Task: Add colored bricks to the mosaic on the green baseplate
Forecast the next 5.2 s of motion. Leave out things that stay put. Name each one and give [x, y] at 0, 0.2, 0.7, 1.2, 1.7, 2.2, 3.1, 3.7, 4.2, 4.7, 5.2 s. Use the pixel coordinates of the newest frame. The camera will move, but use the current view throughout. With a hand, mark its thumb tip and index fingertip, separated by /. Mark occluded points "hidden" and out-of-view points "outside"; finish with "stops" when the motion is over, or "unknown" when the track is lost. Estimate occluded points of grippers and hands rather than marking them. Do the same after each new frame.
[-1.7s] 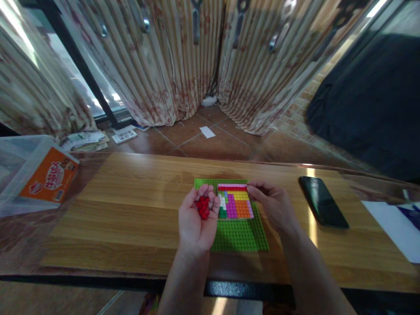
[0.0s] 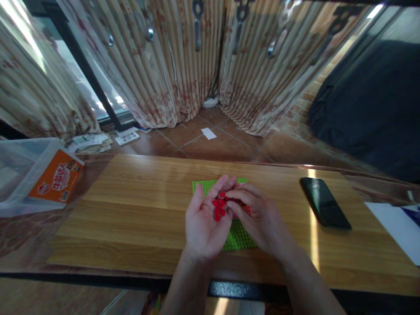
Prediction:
handful of small red bricks: [219, 207] [220, 207] [199, 206] [200, 206] [199, 207] [201, 206] [210, 208] [212, 208] [201, 206] stops
left hand: [202, 184]/[226, 178] [202, 183]/[228, 178] [189, 188]/[198, 186] [190, 188]/[199, 186] [190, 188]/[198, 187] [192, 189]/[201, 187] [195, 185]/[217, 179] [200, 186]/[221, 180] [191, 188]/[203, 183] [189, 189]/[198, 186] [190, 189]/[199, 187]
right hand: [230, 202]/[222, 199] [231, 200]/[225, 201] [249, 189]/[243, 188] [233, 192]/[229, 191] [229, 191]/[229, 188] [227, 190]/[229, 188] [218, 206]/[209, 201] [218, 210]/[210, 204] [236, 194]/[229, 191] [235, 192]/[232, 191] [231, 190]/[233, 186]

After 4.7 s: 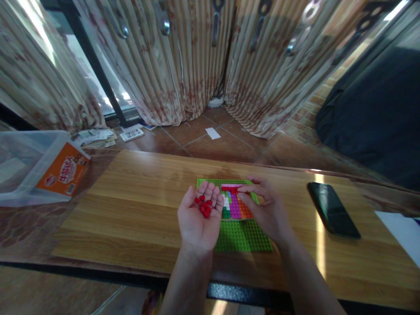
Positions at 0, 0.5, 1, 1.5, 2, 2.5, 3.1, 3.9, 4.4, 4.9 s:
handful of small red bricks: [204, 207] [205, 207] [209, 207] [216, 208] [211, 207] [198, 205] [199, 205] [199, 205] [201, 206] [210, 205]
left hand: [195, 188]/[204, 185] [196, 188]/[205, 186] [196, 185]/[210, 181] [197, 183]/[221, 175] [194, 184]/[214, 177] [183, 186]/[196, 178] [185, 186]/[197, 179] [186, 186]/[197, 179] [188, 186]/[200, 180] [194, 183]/[212, 177]
right hand: [241, 194]/[238, 192] [237, 191]/[239, 187] [239, 191]/[239, 183] [229, 204]/[222, 199] [247, 196]/[242, 192] [258, 190]/[251, 184] [244, 193]/[240, 189] [242, 194]/[240, 189] [241, 193]/[242, 183] unknown

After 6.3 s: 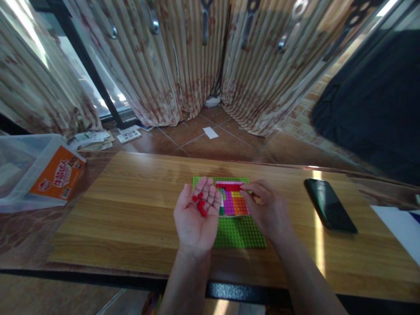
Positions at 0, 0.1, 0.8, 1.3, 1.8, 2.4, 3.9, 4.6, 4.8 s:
handful of small red bricks: [200, 206] [201, 206] [201, 206] [201, 205] [213, 206] [218, 209] [203, 206] stops
left hand: [190, 185]/[203, 181] [191, 186]/[203, 181] [191, 186]/[202, 182] [191, 185]/[203, 181] [198, 183]/[223, 176] [204, 184]/[228, 179] [193, 185]/[208, 180] stops
right hand: [244, 191]/[240, 192] [243, 191]/[239, 191] [248, 187]/[245, 179] [240, 187]/[240, 180] [249, 190]/[245, 180] [242, 193]/[234, 188] [241, 187]/[241, 179] [236, 185]/[237, 179] [237, 185]/[237, 180]

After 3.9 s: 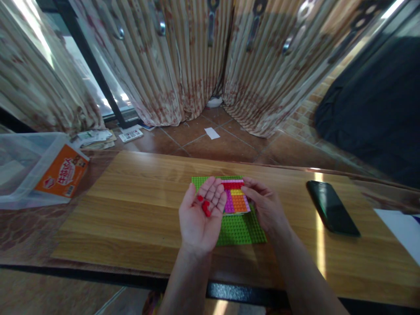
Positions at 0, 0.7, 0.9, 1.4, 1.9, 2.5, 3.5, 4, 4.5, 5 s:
handful of small red bricks: [205, 206] [206, 207] [206, 205] [211, 206] [216, 209] [194, 208] [196, 208] [199, 207] [211, 212] [190, 213]
small red brick: hidden hidden hidden hidden hidden hidden hidden hidden [208, 200] [252, 178]
left hand: [195, 185]/[211, 180] [199, 185]/[212, 180] [198, 184]/[212, 180] [194, 183]/[219, 175] [203, 184]/[225, 177] [188, 188]/[197, 183] [191, 188]/[199, 185] [190, 185]/[205, 181] [202, 187]/[217, 185] [184, 190]/[194, 186]
right hand: [243, 188]/[243, 180] [238, 186]/[239, 180] [239, 186]/[239, 180] [242, 196]/[238, 191] [224, 206]/[215, 203] [248, 189]/[244, 187] [242, 180]/[238, 180] [242, 181]/[237, 181] [212, 200]/[204, 195] [254, 178]/[251, 176]

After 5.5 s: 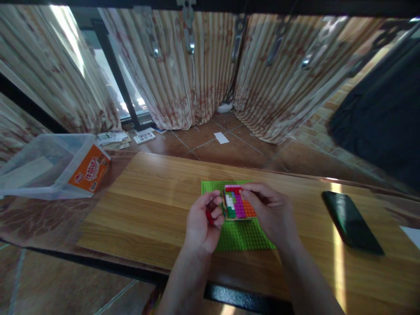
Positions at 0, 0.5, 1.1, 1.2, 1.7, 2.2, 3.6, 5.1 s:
handful of small red bricks: [209, 215] hidden hidden hidden hidden hidden [208, 206] hidden
left hand: [212, 195]/[217, 194] [221, 195]/[227, 194] [227, 195]/[233, 194] [227, 195]/[233, 195] [227, 195]/[233, 195] [229, 195]/[234, 195] [191, 185]/[212, 179] [227, 194]/[231, 196]
right hand: [245, 192]/[239, 189] [233, 195]/[224, 190] [240, 193]/[233, 186] [239, 192]/[231, 187] [238, 192]/[232, 190] [240, 189]/[238, 185] [215, 209]/[209, 208] [240, 192]/[236, 193]

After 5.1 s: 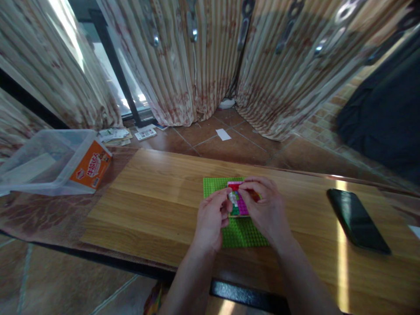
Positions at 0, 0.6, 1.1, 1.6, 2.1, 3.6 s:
left hand: [230, 191]/[234, 193] [230, 190]/[235, 195] [231, 193]/[239, 193] [231, 193]/[239, 192] [218, 187]/[224, 187] [228, 192]/[232, 190]
right hand: [243, 189]/[239, 190] [239, 191]/[234, 189] [239, 194]/[235, 187] [240, 196]/[234, 185] [238, 195]/[230, 187] [231, 190]/[225, 186]

